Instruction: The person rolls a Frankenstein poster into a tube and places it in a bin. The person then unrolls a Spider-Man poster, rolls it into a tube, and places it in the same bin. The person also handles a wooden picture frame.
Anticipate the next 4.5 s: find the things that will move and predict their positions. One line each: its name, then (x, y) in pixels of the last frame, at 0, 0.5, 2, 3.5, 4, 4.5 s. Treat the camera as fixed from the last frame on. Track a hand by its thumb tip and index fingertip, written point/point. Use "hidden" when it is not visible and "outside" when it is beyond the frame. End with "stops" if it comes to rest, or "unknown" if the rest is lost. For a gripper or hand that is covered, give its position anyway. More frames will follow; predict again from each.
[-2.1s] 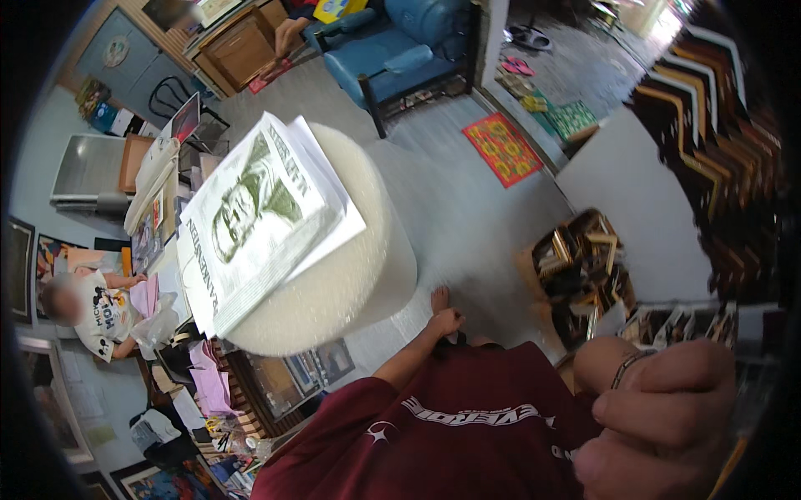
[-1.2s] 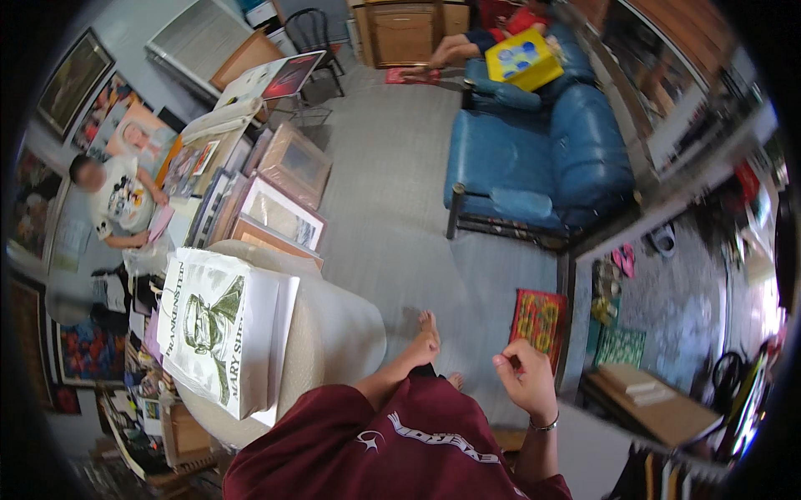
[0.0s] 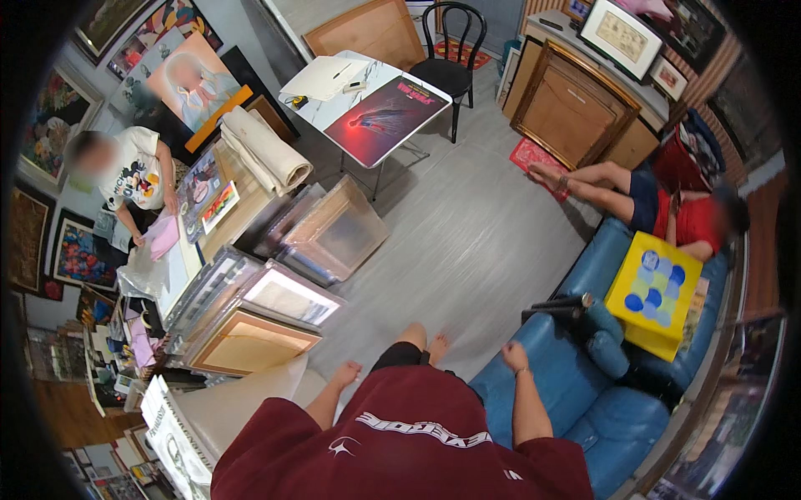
left hand: (362, 364)/(361, 370) (420, 270)/(416, 278) (451, 146)/(454, 152) (421, 99)/(420, 105) (415, 101)/(414, 106) (410, 95)/(411, 101)
right hand: (501, 346)/(505, 351) (524, 268)/(524, 274) (487, 86)/(490, 85) (407, 73)/(413, 78) (408, 61)/(414, 68) (399, 73)/(405, 76)

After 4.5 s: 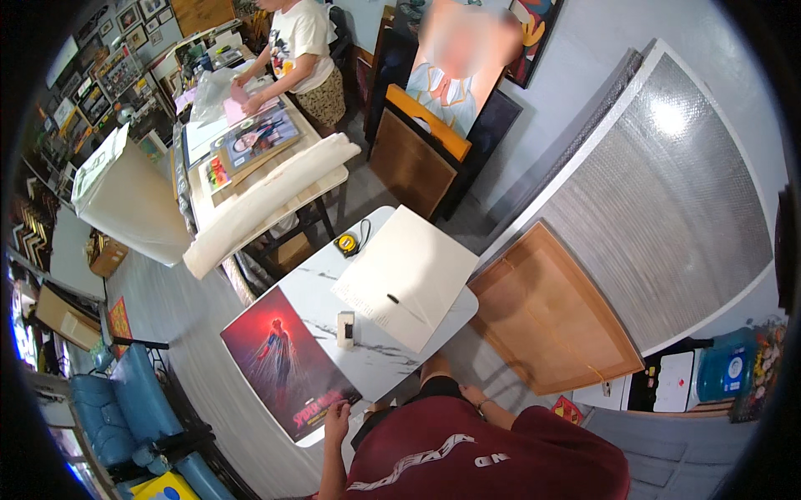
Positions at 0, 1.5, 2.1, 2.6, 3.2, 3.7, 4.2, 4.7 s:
left hand: (346, 405)/(346, 402) (390, 347)/(386, 345) (367, 364)/(367, 363) (356, 360)/(357, 360) (365, 366)/(365, 366) (404, 370)/(401, 371) (401, 340)/(399, 341) (398, 255)/(394, 252)
right hand: (457, 385)/(459, 390) (490, 346)/(490, 351) (479, 336)/(483, 340) (477, 340)/(480, 345) (487, 313)/(490, 314) (478, 257)/(481, 258) (477, 239)/(480, 235) (441, 177)/(448, 170)

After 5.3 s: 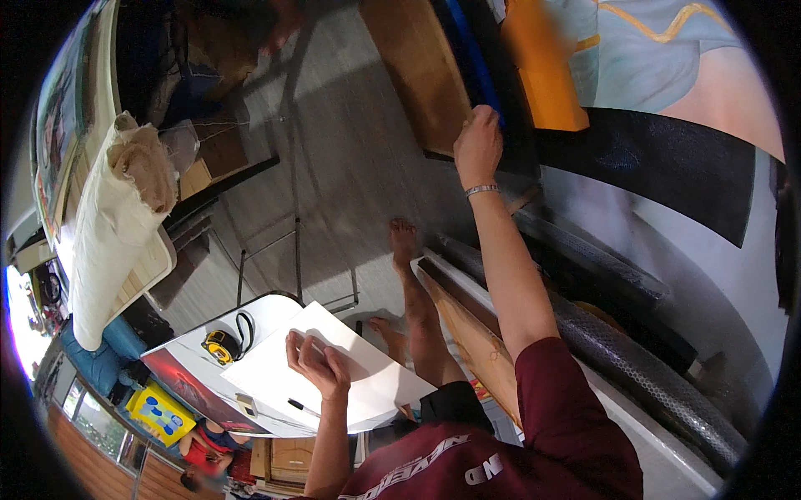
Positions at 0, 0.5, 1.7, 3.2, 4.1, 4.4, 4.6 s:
brown-backed photo collage board: (416, 72) (369, 68) (357, 65) (401, 104) stops
left hand: (323, 349)/(307, 336) (326, 349)/(309, 339) (324, 350)/(306, 340) (337, 396)/(323, 389) (366, 433)/(366, 428) (379, 443)/(380, 438) (361, 444)/(361, 440)
right hand: (465, 123)/(477, 113) (392, 155)/(397, 143) (371, 165)/(378, 146) (474, 302)/(477, 297) (441, 332)/(443, 330) (381, 367)/(387, 359) (356, 378)/(363, 368)

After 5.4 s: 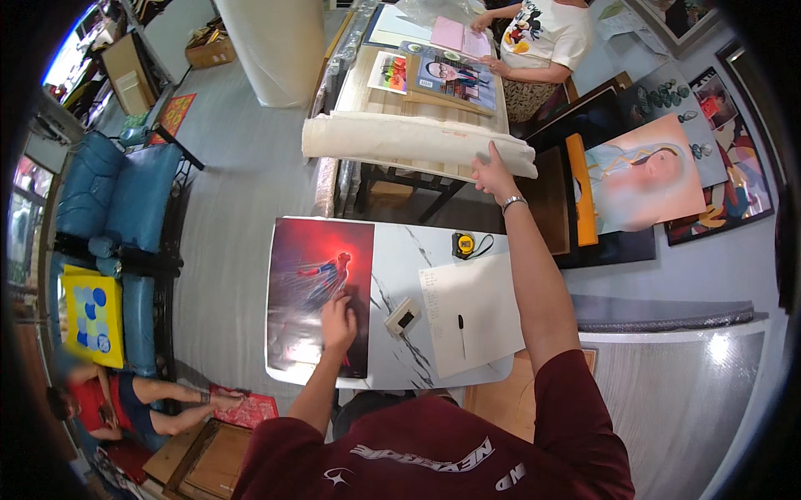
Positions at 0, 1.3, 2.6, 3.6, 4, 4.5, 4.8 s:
left hand: (350, 311)/(348, 298) (410, 260)/(408, 247) (411, 262)/(408, 247) (419, 289)/(419, 276) (344, 355)/(327, 331) (356, 364)/(344, 338) (353, 366)/(344, 339)
right hand: (472, 160)/(491, 145) (507, 107)/(503, 112) (493, 109)/(493, 113) unknown

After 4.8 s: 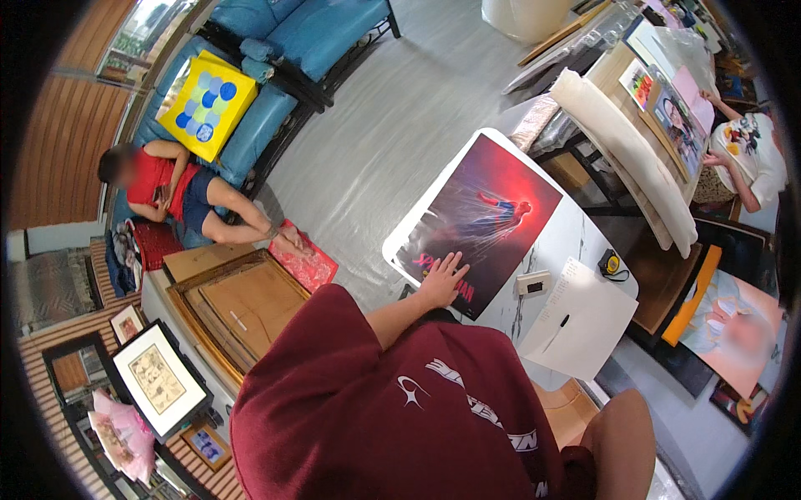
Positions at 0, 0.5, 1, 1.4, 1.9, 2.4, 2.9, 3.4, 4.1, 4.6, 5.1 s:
gold wooden picture frame: (244, 309) (244, 309) (244, 309) (244, 309) (244, 309) (244, 309) (244, 309) (244, 309) (247, 317) (252, 301) (269, 279)
left hand: (456, 293)/(468, 266) (458, 292)/(465, 266) (392, 330)/(383, 327) (397, 340)/(390, 333) (376, 330)/(376, 328) (289, 293)/(296, 294) (352, 344)/(362, 346) (313, 357)/(317, 355) (239, 363)/(233, 368) (242, 348)/(239, 358) (248, 324)/(247, 335)

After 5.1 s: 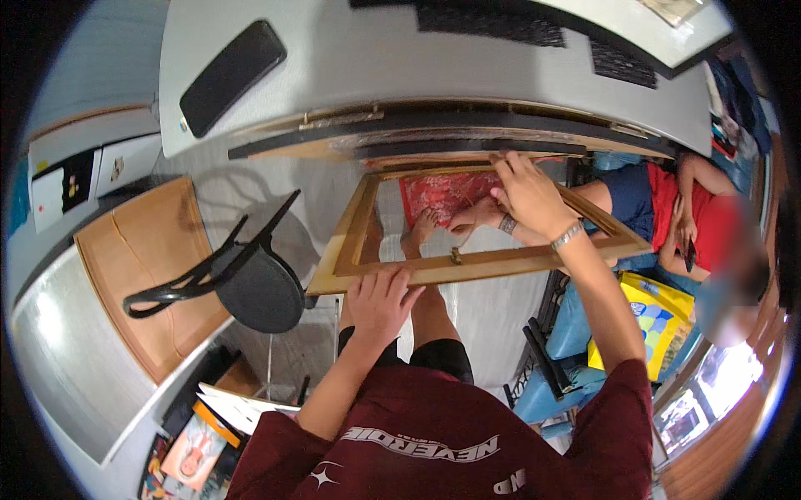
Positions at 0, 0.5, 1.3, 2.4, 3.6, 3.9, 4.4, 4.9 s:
gold wooden picture frame: (463, 231) (468, 262) (470, 287) (466, 265) (468, 260) (470, 262) (462, 268) (474, 217)
black-framed orange painting: (457, 162) (462, 178) (457, 208) (458, 177) (458, 174) (457, 189) (472, 188) (505, 201)
left hand: (419, 288)/(406, 268) (421, 334)/(422, 306) (420, 346)/(423, 321) (420, 337)/(424, 310) (421, 340)/(422, 308) (422, 339)/(423, 309) (421, 330)/(420, 305) (425, 285)/(413, 264)
right hand: (499, 189)/(496, 158) (493, 193)/(487, 176) (489, 255)/(481, 247) (488, 185)/(484, 172) (487, 178)/(484, 171) (491, 209)/(484, 200) (518, 208)/(502, 195) unknown

